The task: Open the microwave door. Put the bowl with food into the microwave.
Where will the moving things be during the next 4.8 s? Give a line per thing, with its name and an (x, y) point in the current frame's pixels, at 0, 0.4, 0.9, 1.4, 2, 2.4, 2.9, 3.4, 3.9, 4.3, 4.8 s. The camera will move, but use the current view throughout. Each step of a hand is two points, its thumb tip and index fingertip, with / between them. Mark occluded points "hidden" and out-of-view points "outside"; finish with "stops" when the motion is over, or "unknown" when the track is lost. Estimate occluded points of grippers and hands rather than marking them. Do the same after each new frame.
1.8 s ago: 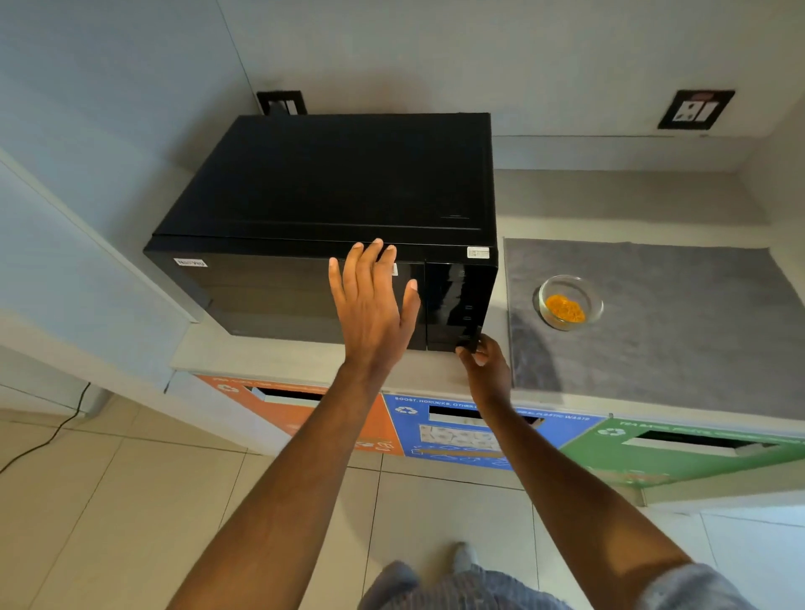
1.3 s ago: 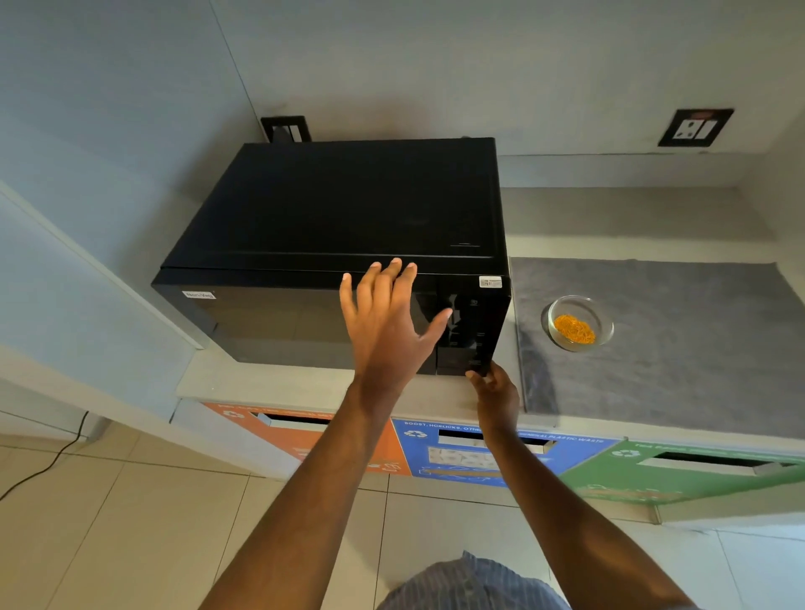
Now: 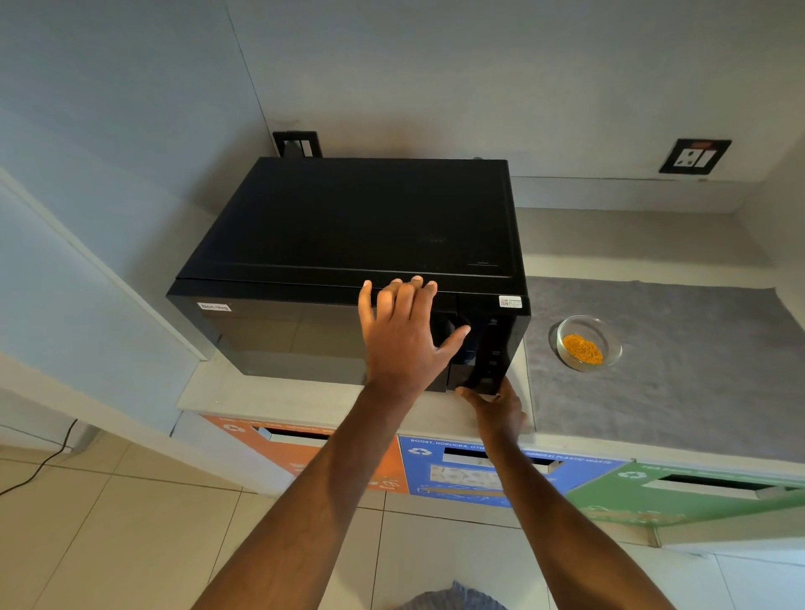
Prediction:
black microwave door: (321, 337) (322, 343) (330, 344) (317, 371) (284, 404) (224, 426) (197, 418) (188, 413) stops
left hand: (463, 323)/(425, 287) (464, 327)/(427, 291) (463, 337)/(425, 289) (429, 395)/(398, 347) (283, 447)/(214, 396) (225, 460)/(134, 425) (205, 457)/(105, 430) (421, 451)/(396, 403) (586, 384)/(562, 363) (580, 344)/(556, 333) (572, 354)/(570, 342)
right hand: (461, 386)/(488, 370) (463, 383)/(487, 373) (461, 392)/(483, 377) (472, 423)/(497, 397) (464, 427)/(491, 399) (476, 406)/(508, 381) (474, 404)/(504, 379) (515, 406)/(524, 388) (613, 387)/(611, 385) (623, 355)/(629, 349) (617, 361)/(613, 352)

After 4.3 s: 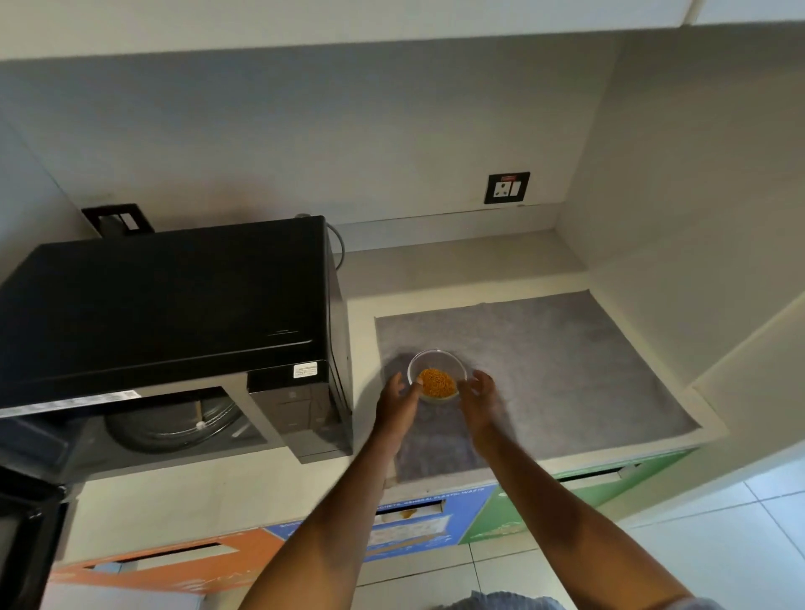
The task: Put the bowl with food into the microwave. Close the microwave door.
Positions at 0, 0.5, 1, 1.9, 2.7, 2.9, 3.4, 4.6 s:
small glass bowl of orange food: (436, 376) (437, 382) (410, 457) (176, 491) (171, 398) (170, 397) (168, 395) (144, 408)
left hand: (420, 382)/(403, 374) (418, 393)/(418, 379) (388, 474)/(390, 450) (140, 505)/(148, 487) (143, 396)/(153, 386) (147, 393)/(155, 384) (151, 392)/(156, 381) (102, 562)/(97, 533)
right hand: (461, 384)/(470, 376) (460, 390)/(459, 381) (435, 466)/(436, 459) (205, 490)/(224, 472) (196, 383)/(198, 382) (195, 378)/(194, 382) (190, 375)/(191, 381) (188, 524)/(222, 489)

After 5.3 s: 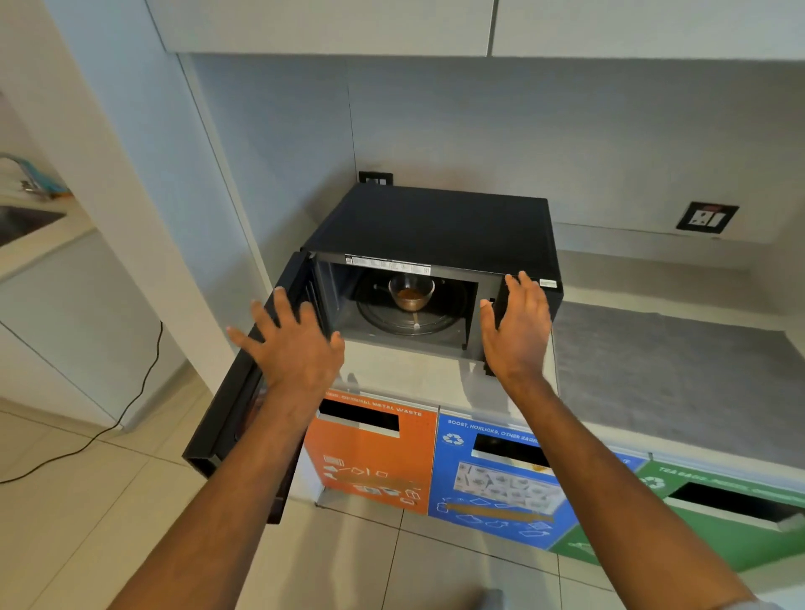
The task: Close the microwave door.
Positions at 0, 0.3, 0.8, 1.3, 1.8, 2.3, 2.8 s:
black microwave door: (262, 384) (268, 385) (361, 366) (382, 328) (390, 316) stops
left hand: (339, 338)/(305, 308) (328, 338)/(279, 313) (408, 331)/(365, 309) (476, 318)/(449, 283) (473, 309)/(457, 267) stops
right hand: (487, 300)/(512, 279) (496, 303)/(527, 281) (508, 303)/(530, 281) (508, 300)/(526, 279) (499, 299)/(517, 270) (502, 293)/(516, 274) (504, 293)/(517, 276)

